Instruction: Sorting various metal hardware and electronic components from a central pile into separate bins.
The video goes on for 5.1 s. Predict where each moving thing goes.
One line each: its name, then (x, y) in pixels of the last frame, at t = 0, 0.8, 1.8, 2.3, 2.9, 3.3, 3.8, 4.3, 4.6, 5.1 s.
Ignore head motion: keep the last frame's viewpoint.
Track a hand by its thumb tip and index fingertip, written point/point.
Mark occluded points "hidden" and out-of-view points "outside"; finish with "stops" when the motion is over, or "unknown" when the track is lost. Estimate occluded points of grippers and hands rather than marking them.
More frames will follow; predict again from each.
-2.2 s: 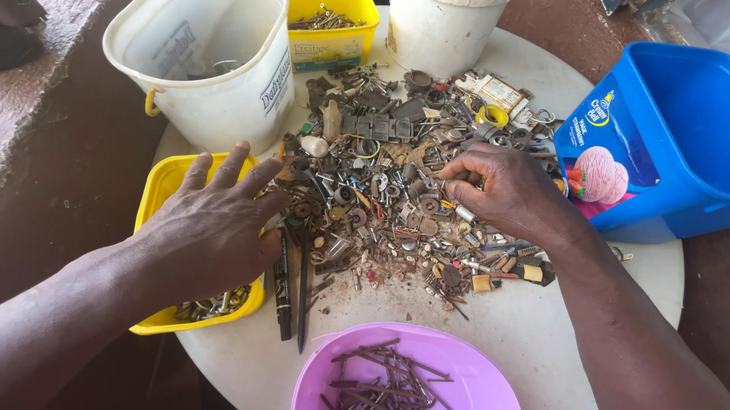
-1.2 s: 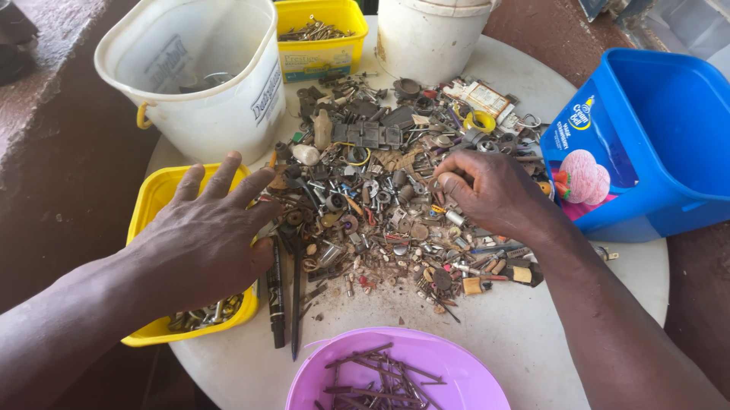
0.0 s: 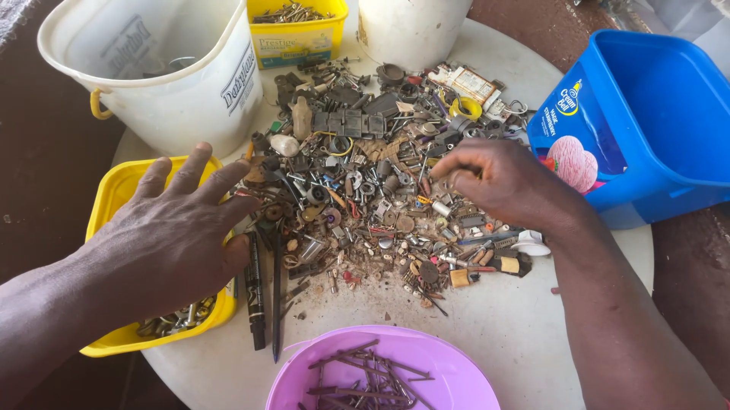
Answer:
left hand: (245, 242)/(255, 202) (241, 242)/(255, 202) (251, 243)/(256, 203) (255, 244)/(259, 204) (254, 242)/(254, 213) (254, 241)/(254, 212) (256, 243)/(257, 210) (164, 170)/(192, 163) (151, 171)/(181, 159) (149, 182)/(180, 164)
right hand: (462, 176)/(434, 177) (476, 153)/(453, 154) (408, 191)/(406, 176) (425, 176)/(418, 152) (343, 256)/(310, 221) (396, 196)/(386, 192) (351, 232)/(331, 207) (336, 200)/(321, 180) (195, 203)/(172, 153) (310, 214)/(299, 209)

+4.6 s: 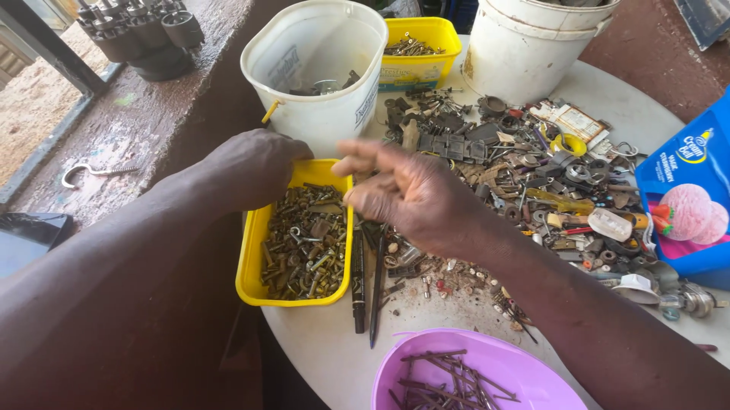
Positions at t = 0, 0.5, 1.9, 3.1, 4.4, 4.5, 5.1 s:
left hand: (289, 167)/(309, 161) (288, 176)/(309, 165) (286, 174)/(308, 162) (273, 173)/(305, 165) stops
right hand: (352, 195)/(335, 154) (414, 221)/(402, 216) (448, 177)/(439, 177) (504, 194)/(494, 194) (491, 148)/(483, 170) (473, 167)/(466, 185) (464, 195)/(445, 188)

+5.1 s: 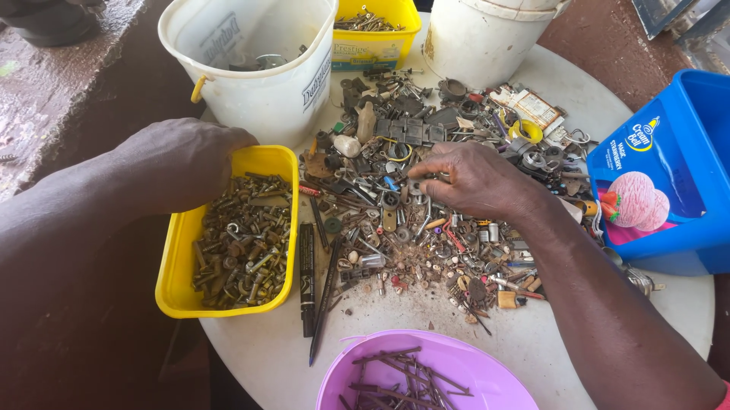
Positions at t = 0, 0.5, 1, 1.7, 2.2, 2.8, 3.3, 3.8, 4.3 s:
large rusty flat washer: hidden hidden hidden hidden hidden hidden (443, 185) (259, 247) (259, 247)
dark metal ring washer: (416, 187) (447, 148) hidden hidden hidden hidden hidden hidden (235, 294)
left hand: (214, 162)/(254, 150) (216, 162)/(254, 149) (214, 165)/(251, 154) (214, 164)/(252, 151) (211, 166)/(251, 151) (214, 167)/(251, 153) (203, 154)/(240, 152) (220, 147)/(247, 145) (216, 145)/(242, 151)
right hand: (425, 183)/(406, 175) (448, 156)/(446, 147) (424, 201)/(419, 198) (422, 215)/(425, 212) (427, 189)/(432, 189) (409, 217)/(408, 215) (421, 175)/(419, 172) (271, 167)/(237, 167) (398, 215)/(380, 216)

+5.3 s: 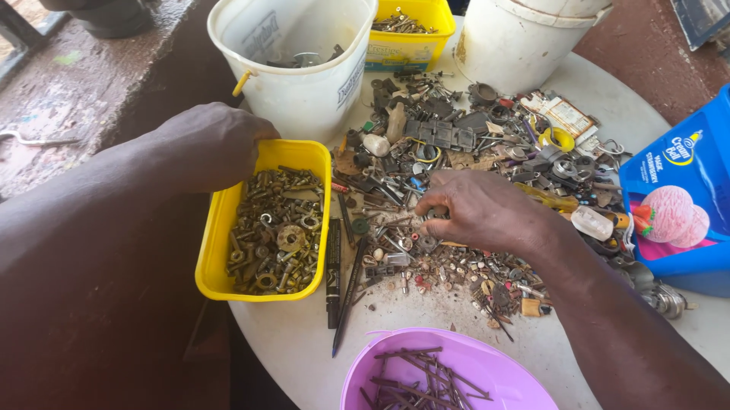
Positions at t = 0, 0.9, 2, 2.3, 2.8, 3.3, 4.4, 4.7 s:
left hand: (254, 138)/(276, 141) (254, 149)/(274, 141) (251, 158)/(273, 141) stops
right hand: (421, 220)/(419, 220) (399, 195)/(387, 196) (369, 208)/(369, 213) (327, 193)/(325, 190) (378, 213)/(379, 221) (311, 196)/(306, 190) (389, 205)/(387, 210) (397, 219)/(403, 233)

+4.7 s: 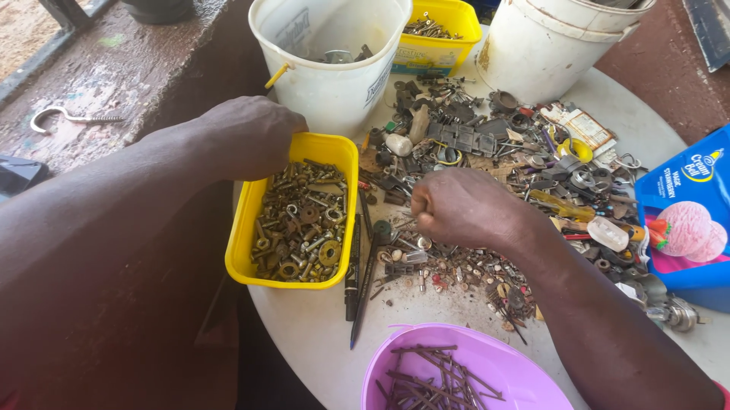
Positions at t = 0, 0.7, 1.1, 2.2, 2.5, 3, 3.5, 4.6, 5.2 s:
bunch of rusty nails: hidden (432, 180) (437, 185) (455, 205) (450, 390) outside stops
left hand: (279, 151)/(299, 135) (277, 156)/(297, 136) (280, 151)/(296, 137) (283, 147)/(298, 139) (280, 151)/(290, 149) (285, 150)/(299, 137) (288, 150)/(298, 141) (286, 150)/(298, 141) (288, 146)/(300, 135)
right hand: (419, 216)/(423, 230) (421, 187)/(415, 189) (407, 191)/(403, 196) (439, 210)/(439, 228) (457, 369)/(452, 344) (427, 247)/(418, 246) (429, 253)/(435, 249) (412, 233)/(406, 230) (422, 230)/(405, 224)

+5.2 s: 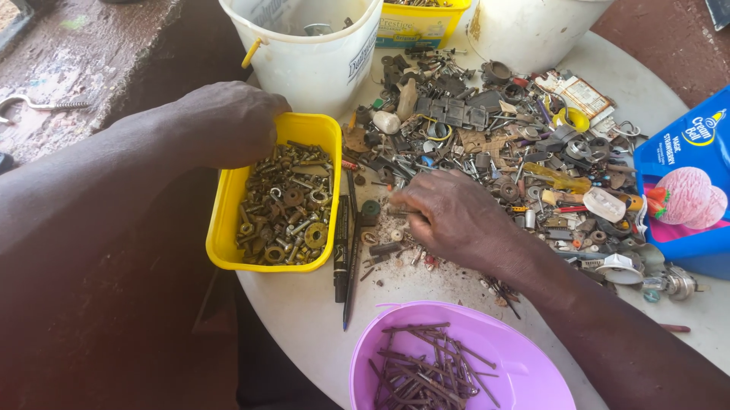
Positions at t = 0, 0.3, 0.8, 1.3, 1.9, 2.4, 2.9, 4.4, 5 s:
few thin steel nails: hidden hidden hidden (443, 213) (445, 202) (424, 191) (437, 217) (435, 214) (427, 192)
left hand: (267, 127)/(280, 116) (261, 135)/(274, 134) (261, 132)/(277, 129) (262, 130)/(278, 128) (258, 134)/(276, 132) (263, 134)/(280, 127) stops
right hand: (409, 208)/(392, 203) (434, 214)/(401, 187) (463, 290)/(433, 276) (438, 222)/(428, 218) (441, 206)/(441, 203) (433, 201)/(409, 188) (418, 229)/(412, 238) (428, 219)/(423, 220) (457, 188)/(435, 189)

